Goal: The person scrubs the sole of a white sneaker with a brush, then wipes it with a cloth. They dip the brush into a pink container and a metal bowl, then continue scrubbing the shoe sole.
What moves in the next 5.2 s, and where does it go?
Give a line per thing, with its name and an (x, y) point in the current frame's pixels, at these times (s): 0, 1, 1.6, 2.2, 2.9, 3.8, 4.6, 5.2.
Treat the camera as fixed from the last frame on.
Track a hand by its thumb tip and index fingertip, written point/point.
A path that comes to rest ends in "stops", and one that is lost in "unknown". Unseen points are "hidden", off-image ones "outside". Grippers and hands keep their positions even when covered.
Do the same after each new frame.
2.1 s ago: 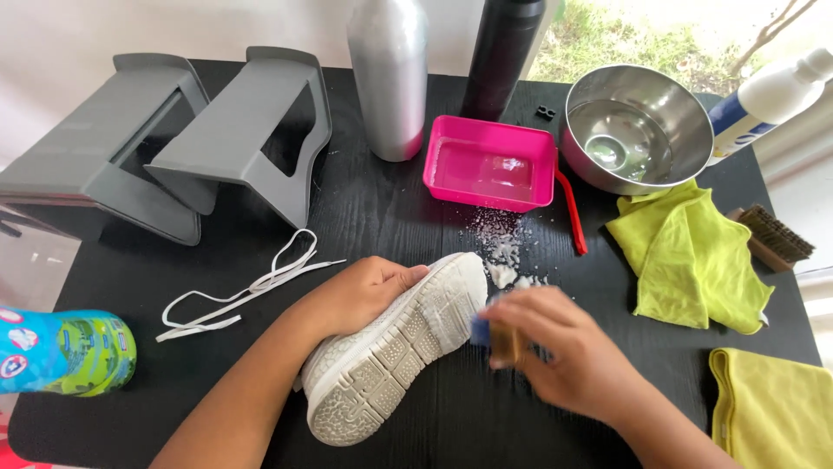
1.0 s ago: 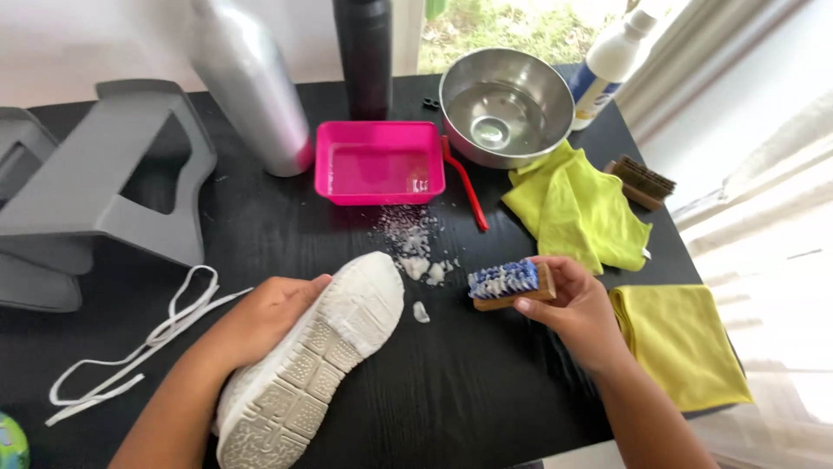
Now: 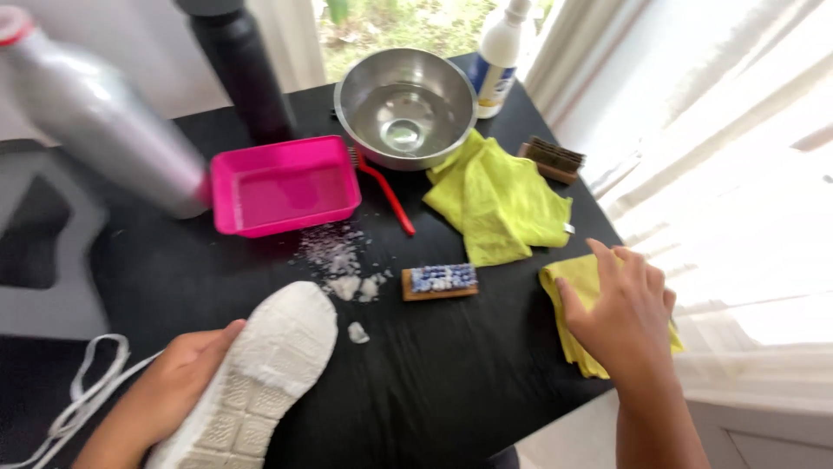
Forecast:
white sneaker: (250, 393) (236, 407) (251, 454) (262, 465) (213, 382) (210, 462) outside (141, 462)
crumpled lime-green cloth: (496, 199) (488, 184) (302, 333) (229, 340) (325, 391) (244, 385) (226, 421) (413, 344)
left hand: (242, 327)/(243, 372) (224, 330)/(250, 376) (245, 393)/(239, 416) (232, 366)/(274, 366) (123, 331)/(183, 353) (142, 402)/(168, 429) (133, 430)/(173, 440) outside
right hand: (560, 283)/(593, 243) (489, 213)/(505, 196) (317, 360)/(323, 301) (272, 413)/(244, 369) (369, 386)/(349, 365) (257, 437)/(253, 363) (196, 455)/(174, 381) (419, 423)/(381, 394)

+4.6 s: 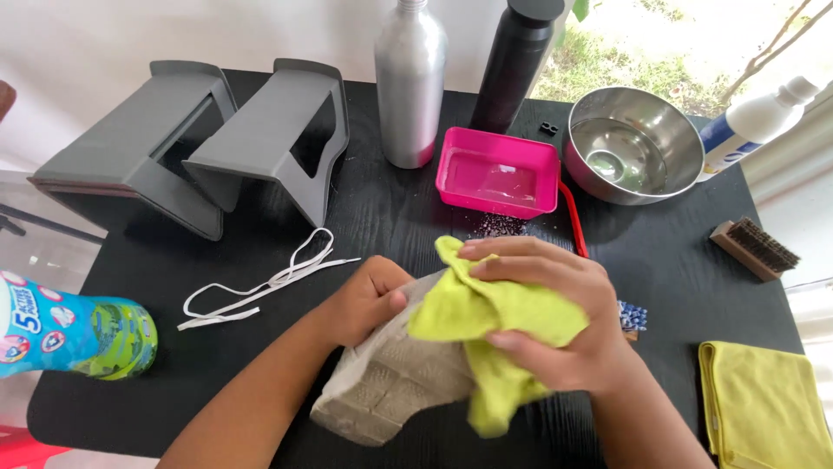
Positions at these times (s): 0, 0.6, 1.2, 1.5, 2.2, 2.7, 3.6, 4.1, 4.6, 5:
white sneaker: (406, 358) (432, 320) (452, 331) (417, 365) (429, 375) (433, 329) (448, 361) (425, 328) (454, 334) (458, 332)
wooden brush with blue bristles: (630, 319) (630, 319) (630, 319) (630, 319) (630, 319) (630, 319) (630, 319) (630, 319) (630, 319) (598, 319)
crumpled lime-green cloth: (497, 323) (650, 343) (606, 309) (460, 293) (499, 295) (524, 331) (558, 297) (773, 292) (690, 274) (690, 274)
left hand: (405, 297)/(389, 323) (363, 345)/(377, 331) (408, 317)/(410, 326) (427, 292)/(400, 313) (440, 296)/(403, 323) (394, 252)/(409, 293) (429, 291)/(417, 327) (394, 257)/(386, 298) (436, 268)/(420, 307) (446, 269)/(436, 307)
right hand: (486, 334)/(477, 275) (649, 409)/(601, 370) (518, 319)/(543, 266) (469, 342)/(449, 279) (487, 344)/(522, 235) (541, 351)/(535, 304) (566, 310)/(559, 262) outside (620, 343)/(646, 284) (595, 347)/(614, 314)

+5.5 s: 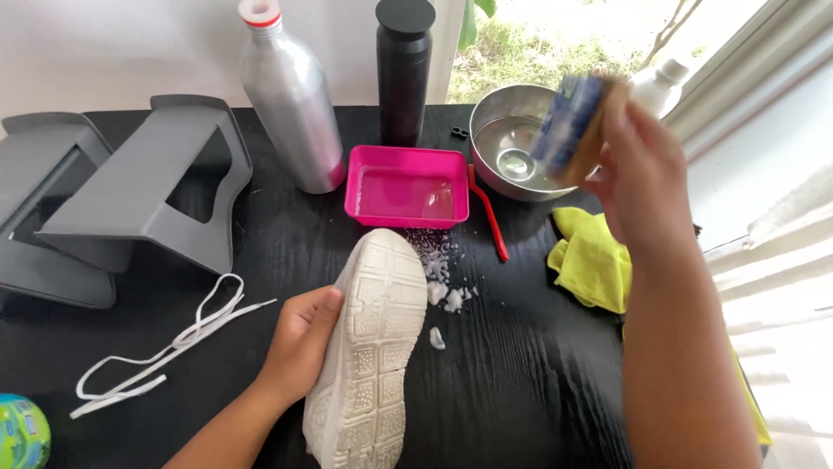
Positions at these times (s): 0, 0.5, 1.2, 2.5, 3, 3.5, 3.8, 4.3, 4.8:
white sneaker: (367, 354) (360, 334) (355, 327) (355, 326) (357, 326) (357, 326) (358, 315) stops
wooden brush with blue bristles: (577, 130) (524, 124) (531, 111) (535, 115) (551, 81) (585, 46) (572, 53) (592, 28) (565, 71)
left hand: (338, 293)/(341, 334) (322, 281)/(329, 322) (315, 284)/(332, 318) (313, 285)/(337, 311) stops
right hand: (607, 107)/(581, 100) (516, 155)/(526, 136) (518, 150)/(531, 136) (528, 153)/(539, 134) (551, 115)/(566, 76) (578, 86)/(596, 70) (552, 104)/(577, 70) (555, 95)/(590, 59) (543, 118)/(564, 83)

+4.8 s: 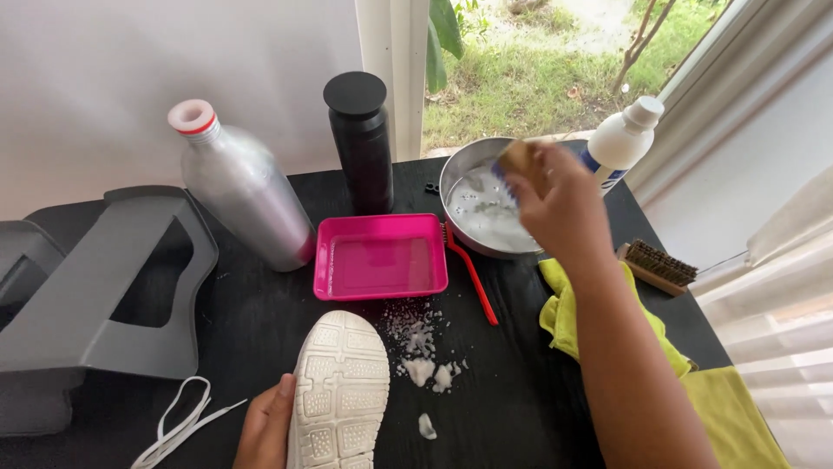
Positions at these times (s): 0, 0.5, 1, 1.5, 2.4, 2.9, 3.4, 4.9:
white sneaker: (337, 409) (339, 415) (339, 421) (338, 425) (339, 428) (340, 429) (338, 427) outside
wooden brush with blue bristles: (518, 167) (546, 137) (508, 176) (553, 134) (526, 164) (555, 141) (518, 171) (382, 253)
left hand: (285, 380)/(311, 403) (291, 380)/(315, 417) (293, 381)/(314, 418) (292, 381)/(305, 427) (293, 381)/(305, 427) (294, 381)/(309, 425) (292, 382)/(309, 426) outside
right hand: (511, 184)/(529, 145) (518, 161)/(564, 104) (507, 189)/(520, 161) (536, 154)/(570, 106) (512, 175)/(530, 155) (523, 156)/(558, 134) (509, 185)/(528, 154) (380, 277)/(386, 244)

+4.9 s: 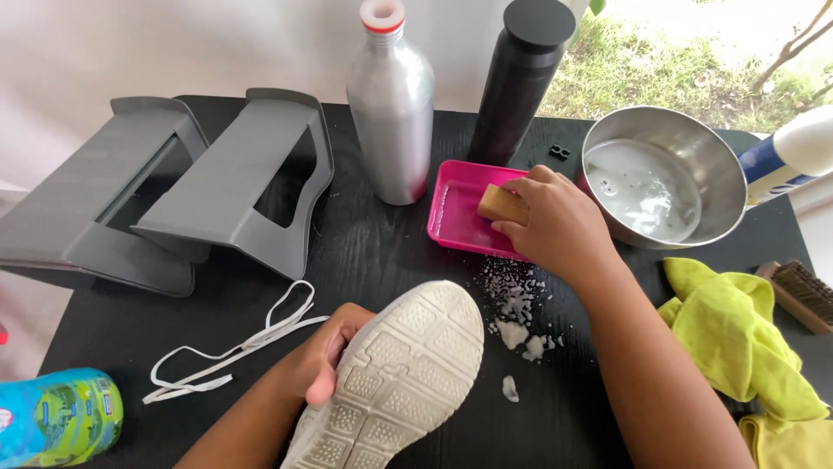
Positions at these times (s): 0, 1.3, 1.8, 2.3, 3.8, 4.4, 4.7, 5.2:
white sneaker: (384, 388) (391, 372) (398, 371) (399, 368) (400, 372) (406, 372) stops
wooden brush with blue bristles: (504, 206) (508, 195) (503, 203) (493, 213) (515, 199) (707, 141) (692, 145) (776, 102)
left hand: (314, 395)/(372, 377) (355, 335)/(390, 356) (375, 329)/(398, 352) (380, 328)/(406, 346) (385, 329)/(411, 346) (393, 328)/(417, 344) stops
right hand: (497, 229)/(508, 198) (495, 215)/(503, 179) (497, 216)/(500, 182) (489, 234)/(488, 195) (502, 226)/(510, 179) (695, 144)/(743, 118) (684, 149)/(716, 129) (734, 121)/(792, 101)

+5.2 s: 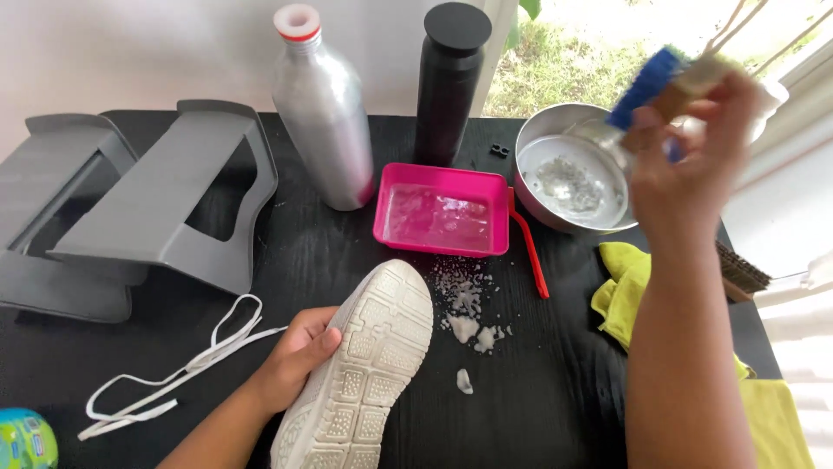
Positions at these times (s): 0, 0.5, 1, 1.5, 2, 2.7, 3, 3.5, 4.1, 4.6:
white sneaker: (355, 373) (356, 374) (359, 379) (359, 379) (360, 380) (359, 379) (359, 379) (360, 371) (368, 360) (370, 358)
wooden brush with blue bristles: (664, 95) (686, 98) (624, 124) (599, 143) (639, 117) (601, 147) (604, 144) (644, 110) (631, 112) (575, 143)
left hand: (339, 334)/(369, 349) (350, 330)/(365, 351) (359, 331)/(370, 351) (359, 325)/(368, 350) stops
right hand: (633, 114)/(676, 94) (663, 113)/(705, 89) (620, 131)/(644, 105) (602, 123)/(659, 81) (620, 114)/(656, 89) (602, 122)/(627, 103) (611, 124)/(640, 104) (629, 122)/(669, 85) (611, 127)/(652, 85) (566, 156)/(593, 102)

